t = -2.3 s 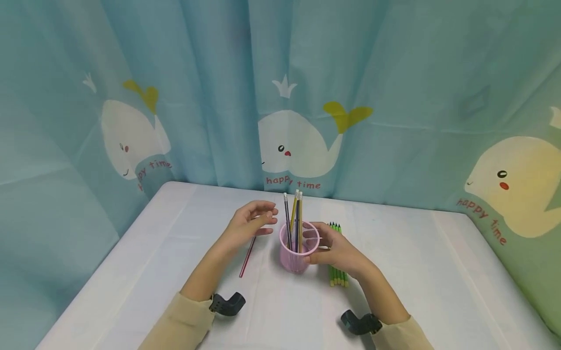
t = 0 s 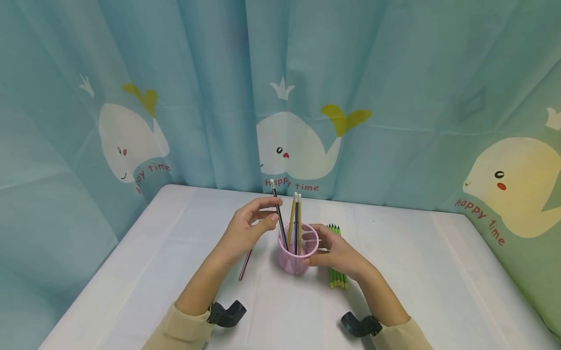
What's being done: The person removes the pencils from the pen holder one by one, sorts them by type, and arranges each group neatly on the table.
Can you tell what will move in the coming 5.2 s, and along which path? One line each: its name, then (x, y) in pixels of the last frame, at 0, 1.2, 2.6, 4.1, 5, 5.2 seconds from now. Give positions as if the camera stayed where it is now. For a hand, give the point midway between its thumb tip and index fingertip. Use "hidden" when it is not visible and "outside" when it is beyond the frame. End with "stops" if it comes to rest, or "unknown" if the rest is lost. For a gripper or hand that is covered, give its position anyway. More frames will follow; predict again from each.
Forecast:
dark blue striped pencil: (280, 219) (260, 209) (247, 215) (240, 236) (242, 241) (242, 242)
left hand: (279, 210) (261, 197) (245, 195) (247, 213) (247, 220) (247, 222)

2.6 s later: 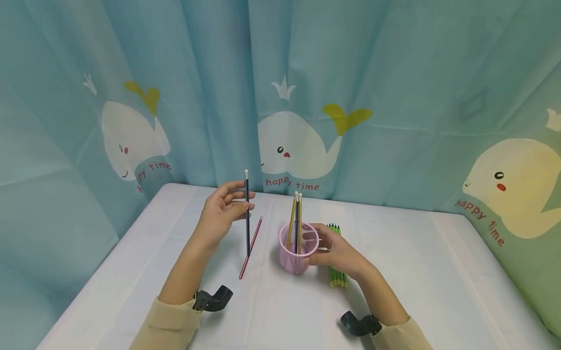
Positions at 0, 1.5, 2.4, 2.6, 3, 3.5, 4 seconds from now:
dark blue striped pencil: (248, 214) (241, 234) (242, 240) (242, 240) (240, 243) (248, 247) (248, 247)
left hand: (246, 193) (248, 211) (248, 219) (248, 221) (246, 223) (245, 224) (256, 216)

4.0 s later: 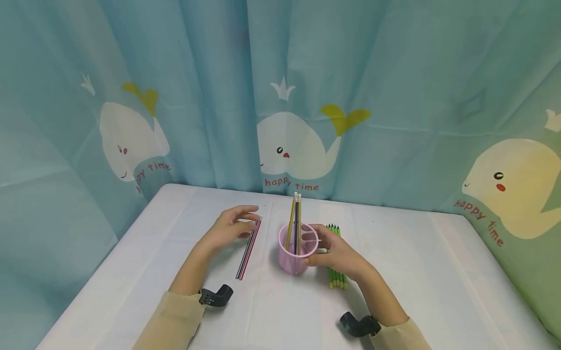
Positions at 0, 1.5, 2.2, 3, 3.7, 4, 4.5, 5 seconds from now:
yellow striped pencil: (291, 225) (291, 225) (290, 226) (283, 219) (274, 208) (271, 206) (263, 200) (256, 199)
left hand: (256, 217) (292, 234) (291, 231) (283, 218) (274, 207) (270, 205) (263, 200) (257, 197)

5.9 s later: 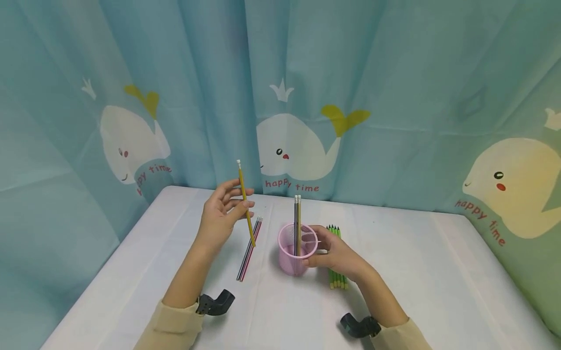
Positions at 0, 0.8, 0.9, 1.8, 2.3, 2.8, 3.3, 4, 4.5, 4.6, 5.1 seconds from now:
yellow striped pencil: (246, 204) (241, 210) (240, 211) (243, 223) (242, 231) (242, 237) (241, 242) (240, 246) (245, 250) stops
left hand: (245, 190) (240, 196) (240, 198) (247, 210) (245, 214) (247, 222) (248, 227) (246, 232) (246, 231) (246, 231) (255, 224)

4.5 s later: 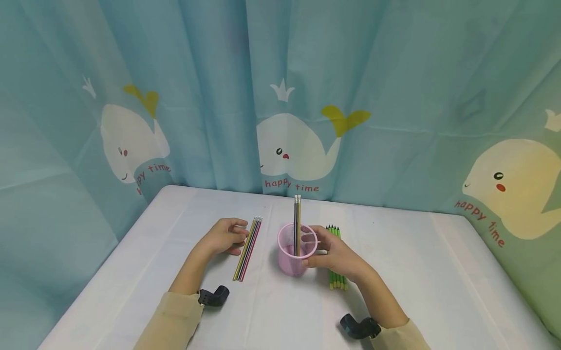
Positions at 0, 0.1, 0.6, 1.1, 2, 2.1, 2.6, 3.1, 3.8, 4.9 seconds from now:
dark blue striped pencil: (295, 231) (295, 231) (295, 231) (295, 231) (295, 231) (295, 231) (295, 231) (292, 229) (286, 225) (278, 213)
left hand: (245, 231) (246, 231) (255, 224) (278, 225) (294, 234) (295, 235) (296, 234) (294, 232) (291, 228) (278, 212)

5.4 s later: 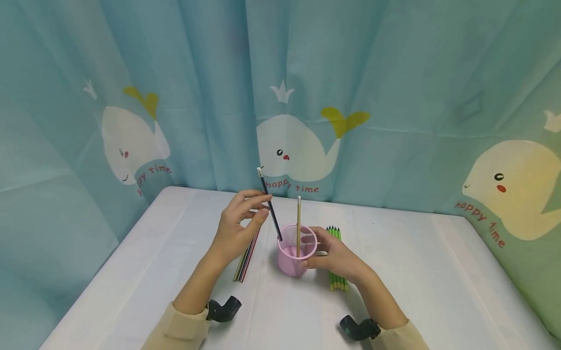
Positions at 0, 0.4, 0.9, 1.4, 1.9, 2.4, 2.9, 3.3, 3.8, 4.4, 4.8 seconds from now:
dark blue striped pencil: (271, 206) (265, 200) (258, 200) (253, 204) (250, 204) (245, 207) (246, 215) (246, 219) (244, 226) (241, 235) (239, 240)
left hand: (269, 206) (263, 201) (258, 200) (250, 197) (246, 189) (240, 190) (244, 198) (246, 202) (247, 208) (245, 217) (244, 221)

